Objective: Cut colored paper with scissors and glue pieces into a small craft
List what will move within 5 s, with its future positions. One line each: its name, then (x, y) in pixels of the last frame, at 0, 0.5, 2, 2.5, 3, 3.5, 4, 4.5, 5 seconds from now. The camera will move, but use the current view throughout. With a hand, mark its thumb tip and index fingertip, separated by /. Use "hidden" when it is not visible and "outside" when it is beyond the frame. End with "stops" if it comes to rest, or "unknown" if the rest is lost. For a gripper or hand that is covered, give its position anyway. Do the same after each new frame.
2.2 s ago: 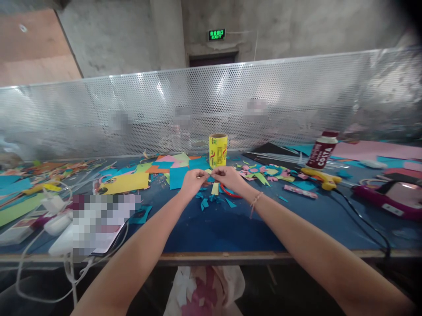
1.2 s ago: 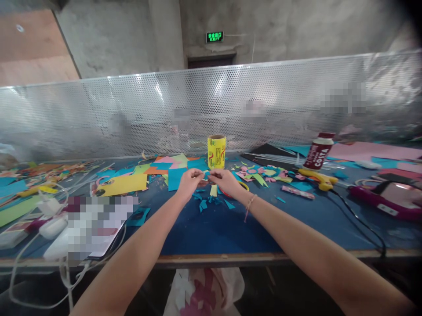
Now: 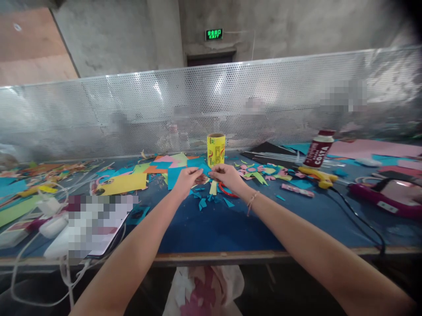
right hand: (208, 173)/(213, 175) (207, 173)/(210, 176) (211, 174)/(209, 171) (214, 174)/(205, 176) (214, 175)/(205, 177) (213, 177)/(205, 178) (213, 178)/(205, 179) (209, 174)/(210, 176) (209, 175)/(210, 177)

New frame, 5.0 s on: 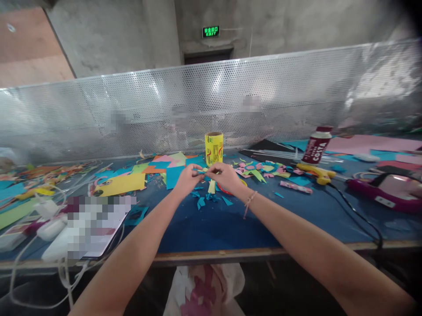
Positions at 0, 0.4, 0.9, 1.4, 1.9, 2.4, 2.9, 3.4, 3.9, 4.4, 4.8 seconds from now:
right hand: (207, 174)/(208, 176) (207, 173)/(207, 177) (205, 174)/(207, 176) (206, 174)/(207, 176) (206, 174)/(207, 175) (206, 175)/(207, 177) (209, 175)/(205, 172) (206, 180)/(200, 172) (211, 173)/(205, 170) stops

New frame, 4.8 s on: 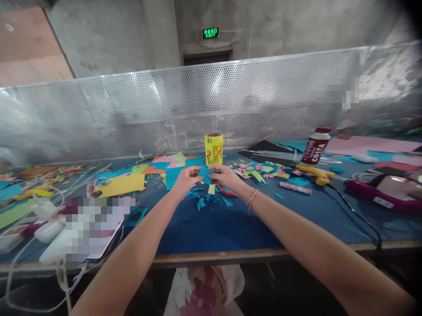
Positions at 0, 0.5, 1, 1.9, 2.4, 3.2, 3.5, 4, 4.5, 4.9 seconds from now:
small blue paper cutout: (205, 174) (206, 176) (204, 173) (205, 172) (205, 172) (205, 171) (205, 171) (205, 172) (195, 167) (206, 175)
left hand: (205, 178)/(203, 170) (203, 178)/(204, 174) (204, 173)/(197, 169) (207, 175)/(199, 170) (206, 174)/(197, 169) (204, 171)/(198, 167) (206, 169)/(203, 169) (206, 171)/(203, 171) (193, 167)/(190, 166) (204, 172)/(202, 173)
right hand: (207, 177)/(207, 172) (209, 176)/(208, 172) (206, 173)/(205, 171) (206, 171)/(206, 168) (206, 172)/(206, 168) (207, 170)/(206, 167) (206, 172)/(206, 167) (207, 170)/(206, 171) (220, 159)/(220, 160) (208, 170)/(209, 175)

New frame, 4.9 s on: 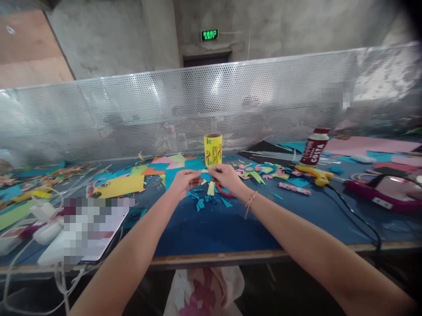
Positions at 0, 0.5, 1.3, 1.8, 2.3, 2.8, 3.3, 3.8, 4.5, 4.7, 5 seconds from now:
right hand: (207, 171)/(208, 176) (206, 170)/(208, 176) (208, 170)/(205, 163) (208, 174)/(206, 163) (206, 174)/(204, 167) (208, 174)/(205, 167) (208, 173)/(206, 167) (209, 171)/(208, 169) (212, 171)/(206, 170) (208, 171)/(206, 171) (206, 174)/(205, 175)

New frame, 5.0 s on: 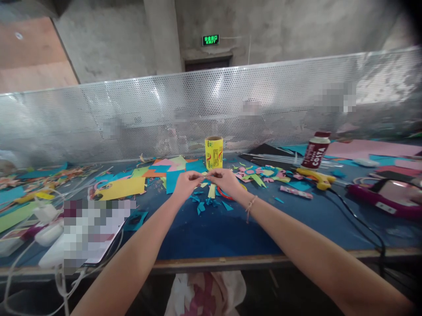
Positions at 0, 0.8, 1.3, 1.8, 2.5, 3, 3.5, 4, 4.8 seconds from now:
small blue paper cutout: (205, 177) (195, 171) (205, 177) stops
left hand: (205, 178)/(204, 179) (193, 170)/(190, 172) (203, 176)/(200, 175) (202, 178)/(197, 171) (204, 178)/(202, 175) (201, 176)/(200, 172) (202, 178)/(198, 173) (204, 182)/(200, 176) (204, 182)/(201, 176)
right hand: (206, 177)/(206, 178) (217, 172)/(217, 173) (204, 175)/(206, 175) (207, 178)/(207, 169) (206, 177)/(204, 174) (209, 174)/(206, 172) (207, 176)/(210, 171) (210, 180)/(211, 174) (208, 181)/(209, 176)

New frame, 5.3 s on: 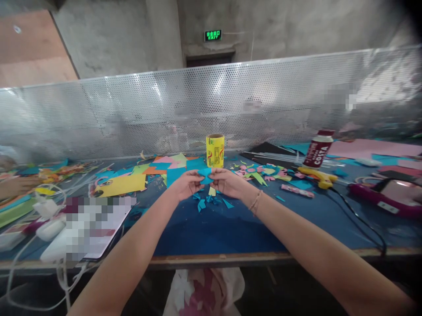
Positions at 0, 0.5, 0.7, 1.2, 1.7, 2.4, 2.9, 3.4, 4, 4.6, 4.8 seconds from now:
left hand: (204, 179)/(203, 174) (204, 178)/(201, 171) (204, 178)/(201, 172) (202, 172)/(197, 166) (206, 173)/(204, 169) (206, 167)/(207, 167) (207, 168)/(206, 167) (207, 175)/(205, 169) (206, 172)/(206, 169) (205, 176)/(207, 168) (204, 176)/(207, 168)
right hand: (209, 178)/(210, 173) (210, 176)/(211, 171) (210, 176)/(212, 171) (212, 175)/(213, 168) (212, 168)/(215, 168) (208, 172)/(210, 170) (209, 174)/(211, 168) (209, 178)/(206, 174) (208, 176)/(209, 176) (211, 176)/(209, 178) (212, 176)/(209, 177)

